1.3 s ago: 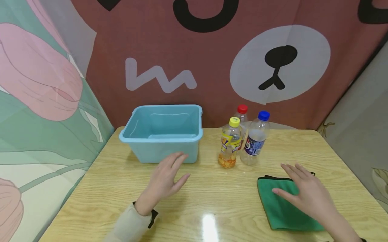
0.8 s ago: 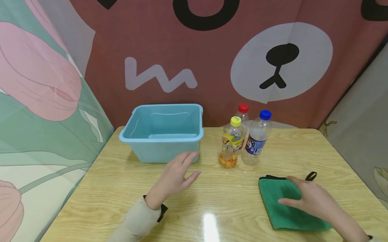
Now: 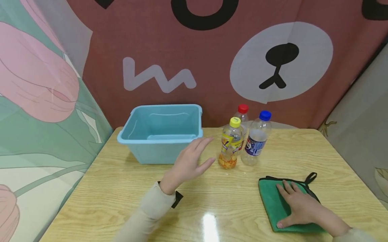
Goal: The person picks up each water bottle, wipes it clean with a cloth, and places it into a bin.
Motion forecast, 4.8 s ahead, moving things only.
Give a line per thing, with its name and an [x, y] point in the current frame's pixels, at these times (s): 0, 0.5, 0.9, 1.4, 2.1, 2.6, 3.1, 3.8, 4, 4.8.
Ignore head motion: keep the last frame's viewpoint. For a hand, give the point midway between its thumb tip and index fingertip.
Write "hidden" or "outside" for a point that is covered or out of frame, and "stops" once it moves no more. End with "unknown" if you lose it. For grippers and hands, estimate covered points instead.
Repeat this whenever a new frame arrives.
yellow-capped plastic bottle: [231, 143] [231, 143] [231, 143] [231, 143] [231, 143] [231, 143] [231, 143] [231, 147] [231, 150] [229, 161]
green cloth with black trim: [291, 204] [290, 204] [291, 201] [295, 194] [296, 184] [294, 181] [293, 183] [292, 184] [292, 184] [284, 182]
left hand: [216, 148] [222, 141] [224, 140] [226, 135] [228, 132] [230, 131] [234, 133] [233, 137] [233, 140] [231, 151]
right hand: [280, 203] [278, 203] [279, 197] [285, 186] [294, 173] [296, 166] [295, 167] [296, 168] [295, 168] [289, 168]

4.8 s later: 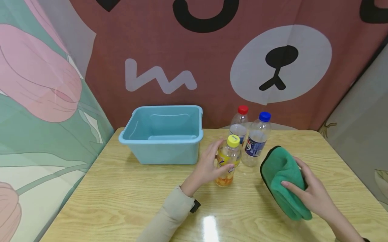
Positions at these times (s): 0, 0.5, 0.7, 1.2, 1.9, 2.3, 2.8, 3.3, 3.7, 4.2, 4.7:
yellow-capped plastic bottle: [229, 161] [227, 167] stops
green cloth with black trim: [284, 182] [277, 180] [274, 179] [265, 177] [257, 176] [254, 176] [250, 177] [245, 176] [243, 178] [241, 184] [239, 191]
left hand: [231, 152] [230, 157] [229, 159] [227, 159] [226, 155] stops
right hand: [288, 169] [283, 166] [279, 164] [269, 162] [257, 160] [250, 161] [243, 164] [238, 167] [237, 165] [235, 166] [232, 172]

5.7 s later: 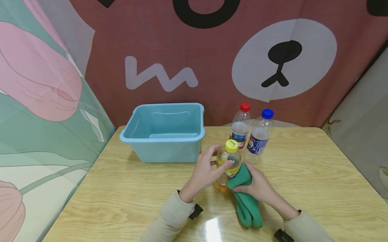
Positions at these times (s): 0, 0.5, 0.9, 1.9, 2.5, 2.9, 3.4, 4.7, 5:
green cloth with black trim: [246, 193] [253, 187] [256, 182] [253, 177] [251, 179] [252, 179] [250, 183] [249, 192] [254, 189]
right hand: [237, 174] [246, 169] [249, 165] [242, 159] [239, 160] [238, 158] [237, 160] [236, 170] [244, 165]

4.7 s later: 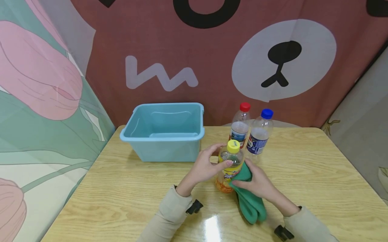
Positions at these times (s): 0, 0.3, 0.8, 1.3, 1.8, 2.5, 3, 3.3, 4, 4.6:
green cloth with black trim: [248, 191] [253, 189] [258, 182] [259, 178] [257, 177] [254, 179] [252, 180] [251, 181] [248, 190] [247, 193]
right hand: [235, 169] [243, 165] [250, 161] [252, 157] [246, 156] [244, 159] [241, 160] [241, 161] [239, 167] [237, 171]

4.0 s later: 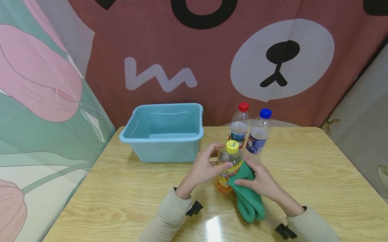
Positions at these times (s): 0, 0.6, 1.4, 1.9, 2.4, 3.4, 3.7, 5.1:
green cloth with black trim: [247, 190] [246, 193] [259, 185] [261, 179] [258, 176] [254, 178] [253, 180] hidden
right hand: [238, 167] [236, 171] [249, 164] [252, 159] [249, 156] [241, 158] [240, 159] unknown

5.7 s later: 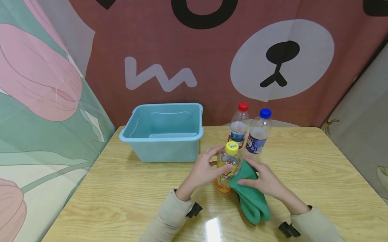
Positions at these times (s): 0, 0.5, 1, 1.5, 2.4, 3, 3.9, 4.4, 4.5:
green cloth with black trim: [250, 191] [258, 183] [259, 179] [258, 177] [258, 177] [255, 182] [250, 190] [260, 187] [264, 185]
right hand: [240, 168] [250, 163] [252, 160] [250, 157] [247, 158] [243, 161] [240, 170] [250, 166] [255, 166]

